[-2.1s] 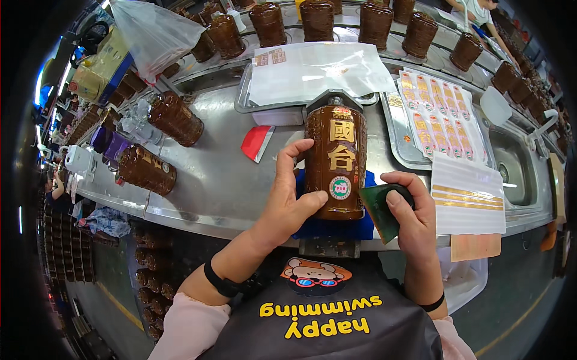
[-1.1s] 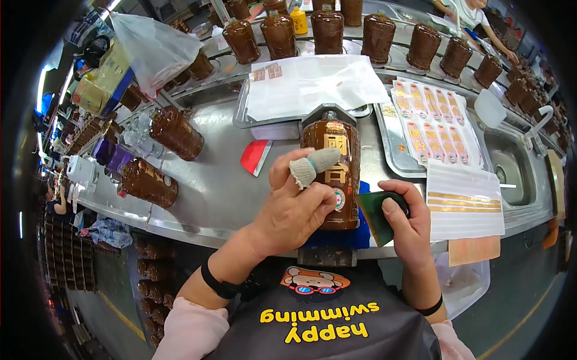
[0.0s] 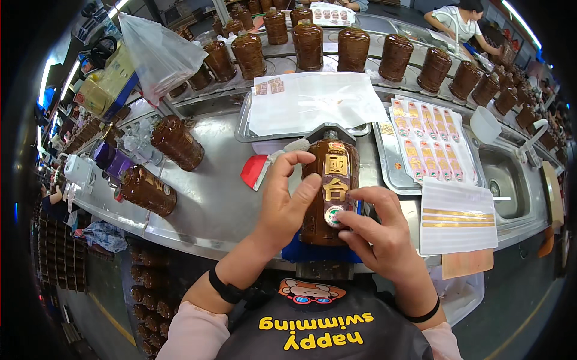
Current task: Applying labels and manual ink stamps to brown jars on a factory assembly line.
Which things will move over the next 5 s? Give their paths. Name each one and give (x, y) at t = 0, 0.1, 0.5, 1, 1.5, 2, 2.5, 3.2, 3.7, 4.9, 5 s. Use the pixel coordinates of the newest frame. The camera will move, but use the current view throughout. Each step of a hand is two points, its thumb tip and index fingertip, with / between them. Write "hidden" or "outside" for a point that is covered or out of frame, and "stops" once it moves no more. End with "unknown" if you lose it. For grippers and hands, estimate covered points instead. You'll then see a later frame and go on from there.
green squeegee with black grip: hidden hidden hidden hidden hidden hidden (367, 229) (385, 217) hidden hidden hidden
left hand: (314, 179)/(309, 160) (324, 183)/(312, 156) (328, 186)/(309, 153) (327, 191)/(308, 154) (331, 207)/(304, 154) (326, 219)/(305, 161) (317, 234)/(318, 205) (331, 227)/(329, 222) (320, 206)/(307, 179) (332, 249)/(334, 223) (331, 249)/(334, 223)
right hand: (348, 230)/(347, 214) (352, 235)/(349, 212) (345, 221)/(345, 188) (347, 225)/(347, 192) (348, 229)/(346, 198) (360, 221)/(359, 192) (373, 213)/(365, 201) (387, 213)/(384, 196) (365, 222)/(346, 195) (367, 230)/(352, 200) (367, 231)/(352, 200)

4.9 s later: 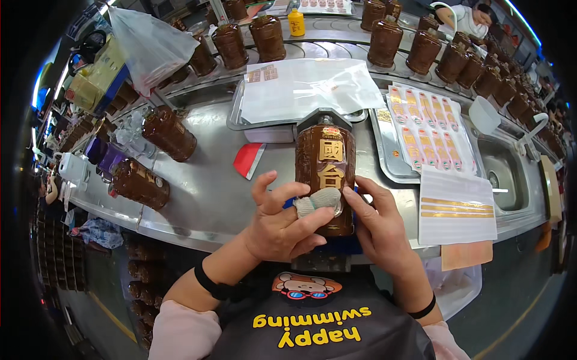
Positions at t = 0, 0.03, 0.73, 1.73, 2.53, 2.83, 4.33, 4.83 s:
green squeegee with black grip: hidden hidden (368, 198) (355, 193) (359, 179) (363, 183) (376, 168) (373, 144)
left hand: (327, 240)/(330, 212) (327, 240)/(329, 213) (335, 251)/(335, 214) (331, 258)/(329, 221) (320, 222)/(312, 186) (320, 221)/(311, 185) (334, 175)/(332, 154) (328, 203)/(329, 176)
right hand: (364, 221)/(348, 188) (364, 221)/(348, 189) (373, 180)/(370, 177) (361, 178)/(362, 173) (360, 165)/(361, 162) (367, 167)/(362, 167) (374, 152)/(374, 145) (365, 138)/(373, 125)

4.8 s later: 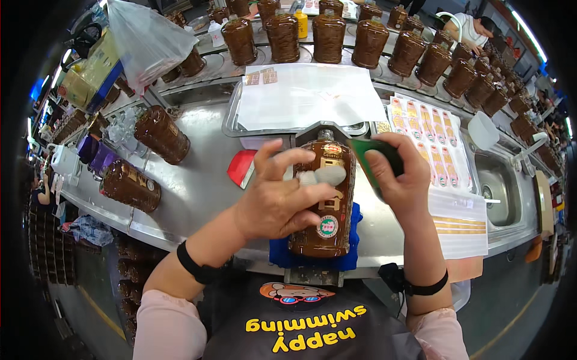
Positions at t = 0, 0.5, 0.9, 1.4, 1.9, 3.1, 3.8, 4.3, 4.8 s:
green squeegee with black grip: (374, 162) (342, 247) (366, 175) (371, 195) (325, 244) (357, 226) (369, 226) (387, 219) hidden
left hand: (324, 222)/(326, 193) (296, 235)/(292, 213) (305, 243)/(299, 215) (314, 255)/(313, 220) (308, 251)/(294, 229) (319, 257)/(307, 245) (298, 240)/(297, 214) (310, 239)/(327, 232) (317, 119)/(342, 145)
right hand: (366, 156)/(375, 142) (330, 248)/(325, 233) (358, 158)/(367, 154) (366, 187)/(369, 184) (337, 255)/(328, 245) (360, 212)/(363, 210) (369, 215)/(372, 212) (395, 208)/(393, 204) (348, 247)/(361, 206)

